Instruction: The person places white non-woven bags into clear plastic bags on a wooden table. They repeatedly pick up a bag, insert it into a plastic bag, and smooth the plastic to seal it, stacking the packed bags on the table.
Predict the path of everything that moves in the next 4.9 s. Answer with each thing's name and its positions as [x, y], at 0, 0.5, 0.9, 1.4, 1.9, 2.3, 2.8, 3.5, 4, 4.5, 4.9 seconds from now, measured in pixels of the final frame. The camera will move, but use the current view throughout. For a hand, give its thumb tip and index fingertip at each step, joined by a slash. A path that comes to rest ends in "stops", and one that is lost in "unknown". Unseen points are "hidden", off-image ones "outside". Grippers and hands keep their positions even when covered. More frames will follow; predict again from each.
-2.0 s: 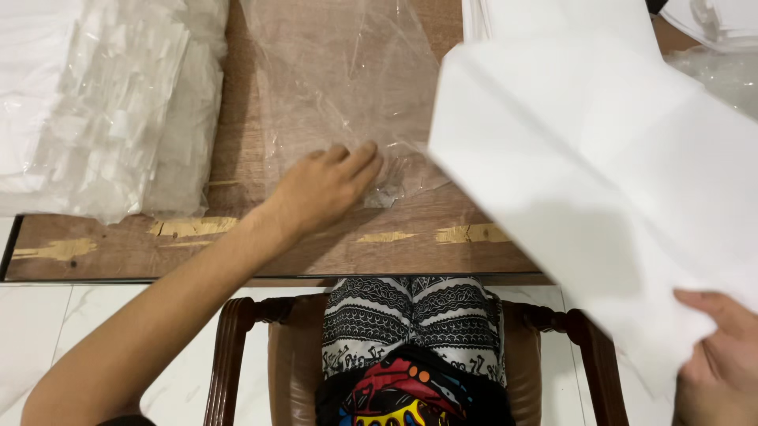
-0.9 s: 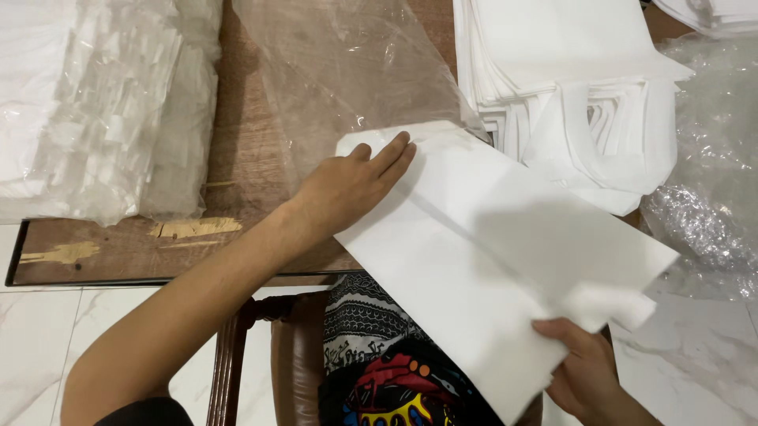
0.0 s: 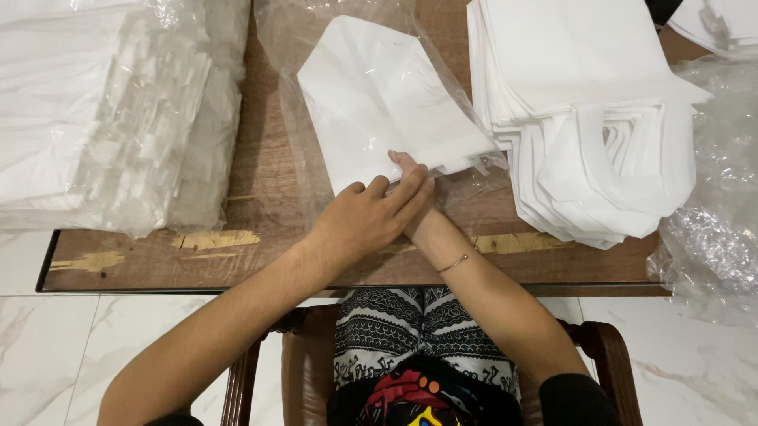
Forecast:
clear plastic bag: [373, 101] [373, 103] [374, 103] [372, 101] [385, 115] [389, 117] [385, 119] [378, 117] stops
white non-woven bag: [385, 109] [376, 102] [373, 103] [372, 96] [383, 103] [388, 105] [383, 105] [376, 105] stops
left hand: [391, 219]/[427, 183] [395, 246]/[420, 216] [385, 249]/[395, 214] [372, 239]/[376, 225] [345, 234]/[358, 216] [339, 249]/[343, 240] [310, 243]/[319, 229] [314, 258]/[332, 250] [344, 131]/[323, 91] [316, 10]/outside [307, 18]/[291, 12]
right hand: [392, 163]/[383, 167] [381, 175]/[383, 184] [408, 203]/[398, 166] [395, 195]/[395, 159] [411, 205]/[416, 161] [412, 215]/[416, 176] [403, 212]/[414, 171] [417, 277]/[405, 234] [385, 125]/[393, 95] [378, 17]/[393, 6] [388, 13]/outside

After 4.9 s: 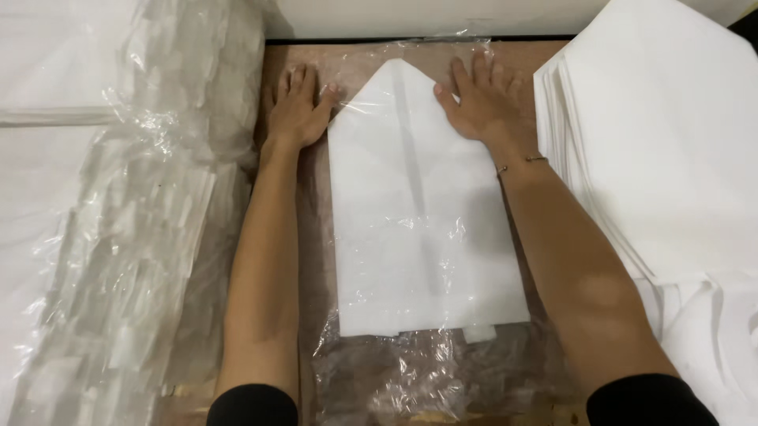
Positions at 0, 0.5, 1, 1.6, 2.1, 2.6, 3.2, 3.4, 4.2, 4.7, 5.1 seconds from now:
white non-woven bag: [669, 148] [669, 148] [669, 148] [669, 148] [669, 148] [669, 148] [669, 148] [669, 148] [680, 143] [707, 157] outside
left hand: [333, 83]/[310, 66] [333, 83]/[300, 55] [411, 222]/[391, 175] [382, 255]/[348, 203] [374, 274]/[346, 224] [392, 290]/[370, 236] [479, 303]/[473, 242] [628, 276]/[606, 213] [678, 249]/[649, 210] [702, 281]/[708, 222] [680, 246]/[700, 203]
right hand: [438, 84]/[455, 58] [442, 78]/[459, 58] [402, 203]/[409, 169] [481, 300]/[480, 253] [488, 294]/[484, 253] [485, 300]/[481, 266] [619, 351]/[620, 313] outside outside outside outside

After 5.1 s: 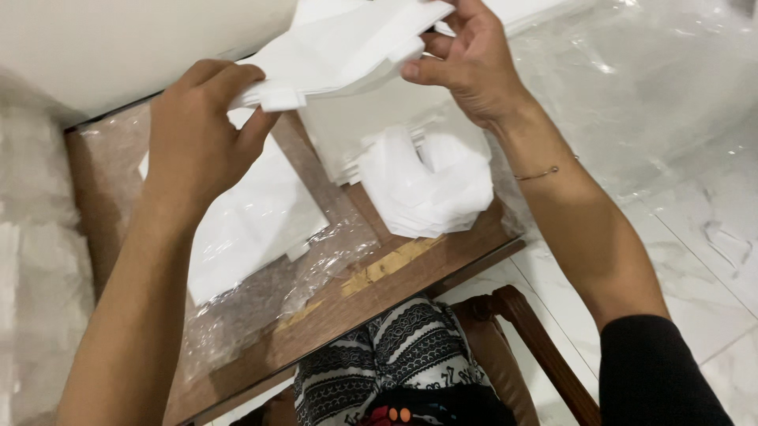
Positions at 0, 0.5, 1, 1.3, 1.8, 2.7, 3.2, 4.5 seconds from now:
clear plastic bag: [231, 219] [231, 219] [231, 219] [231, 219] [216, 203] [217, 200] [215, 204] [218, 198]
white non-woven bag: [343, 50] [252, 69] [317, 192] [364, 201] [422, 258] [325, 297] [244, 192] [214, 193]
left hand: [270, 104]/[262, 79] [150, 142]/[155, 122] [318, 293]/[313, 258] [280, 327]/[255, 273] [251, 272]/[240, 272] [240, 267]/[240, 272] [243, 297]/[243, 288] [243, 319]/[244, 305]
right hand: [402, 69]/outside [352, 106]/[346, 114] [361, 230]/[365, 204] [419, 254]/[407, 236] [534, 329]/[524, 321] [377, 350]/[381, 359] [275, 242]/[280, 229] [293, 287]/[269, 265]

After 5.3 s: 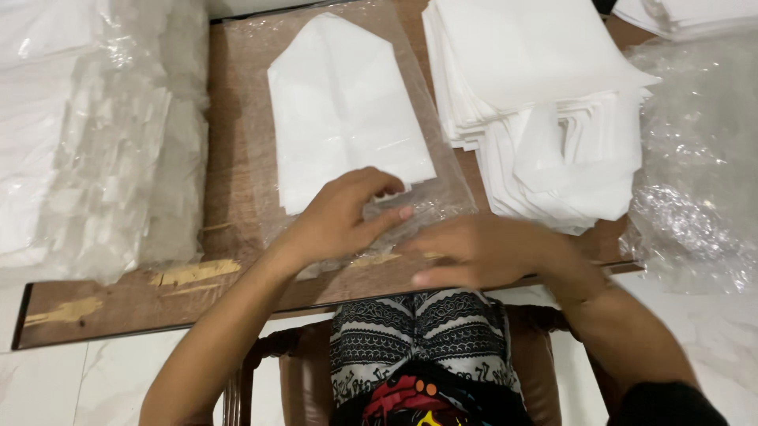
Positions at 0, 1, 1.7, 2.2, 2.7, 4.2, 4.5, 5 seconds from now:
clear plastic bag: [352, 124] [352, 124] [352, 124] [352, 124] [352, 124] [336, 113] [343, 120] [340, 129]
white non-woven bag: [533, 50] [532, 46] [522, 20] [486, 44] [486, 148] [475, 311] [484, 297] [416, 250]
left hand: [409, 211]/[402, 192] [484, 85]/[473, 81] [505, 69]/[480, 37] [504, 70]/[473, 14] [488, 235]/[507, 208] [325, 129]/[321, 144] [363, 177]/[346, 181] [376, 204]/[359, 213]
right hand: [414, 281]/[399, 260] [611, 86]/[635, 68] [638, 63]/[663, 33] [614, 115]/[592, 110] [588, 150]/[527, 131] [585, 387]/[589, 342] [580, 384]/[579, 342] [447, 315]/[469, 277]

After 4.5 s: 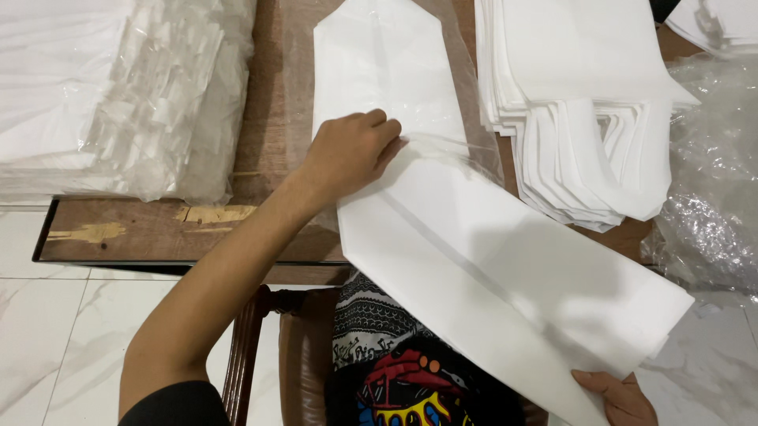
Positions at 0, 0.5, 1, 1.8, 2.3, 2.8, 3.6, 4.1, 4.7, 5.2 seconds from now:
white non-woven bag: [497, 278] [447, 215] [405, 110] [390, 85] [384, 85] [385, 81] stops
white non-woven bag: [583, 50] [583, 50] [583, 50] [583, 50] [583, 50] [583, 50] [583, 50] [583, 50] [585, 36] [589, 33]
left hand: [402, 140]/[384, 143] [411, 168]/[391, 175] [398, 172]/[400, 169] [385, 189]/[386, 181] [380, 192]/[380, 190] [383, 205]/[379, 201] [449, 176]/[451, 157] [541, 80]/[524, 66] [543, 67]/[529, 59] [561, 71]/[549, 57]
right hand: [579, 372]/[582, 334] [465, 284]/[489, 254] [416, 167]/[447, 159] [397, 150]/[373, 163] [400, 199]/[390, 171] [395, 203]/[388, 165] [477, 232]/[447, 213] [665, 73]/[674, 69] [654, 92]/[675, 82] [680, 79]/[699, 61]

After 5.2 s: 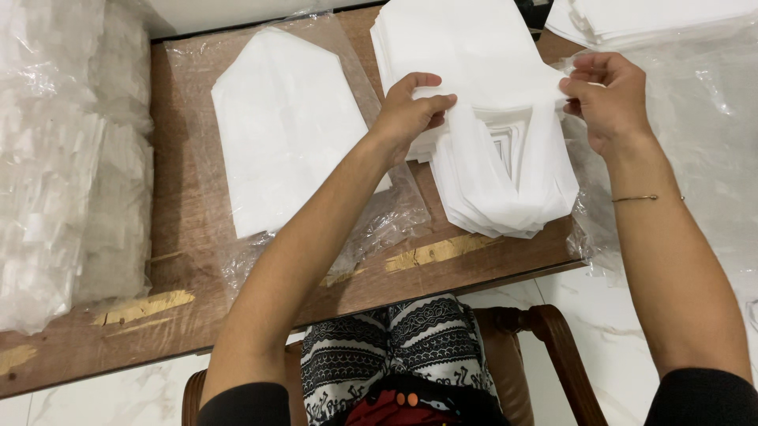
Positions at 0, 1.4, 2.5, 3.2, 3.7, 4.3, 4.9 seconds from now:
clear plastic bag: [298, 144] [298, 144] [275, 134] [278, 133] [283, 136] [284, 146] [289, 142]
white non-woven bag: [471, 57] [477, 97] [498, 220] [461, 263] [437, 291] [311, 173] [298, 127]
left hand: [452, 99]/[440, 85] [471, 143]/[473, 122] [279, 199]/[286, 185] [305, 173]/[296, 172] [283, 209]/[291, 200] [315, 228]/[307, 221] [309, 255]/[310, 234]
right hand: [562, 84]/[574, 65] [592, 128]/[531, 109] [551, 307]/[548, 296] unknown

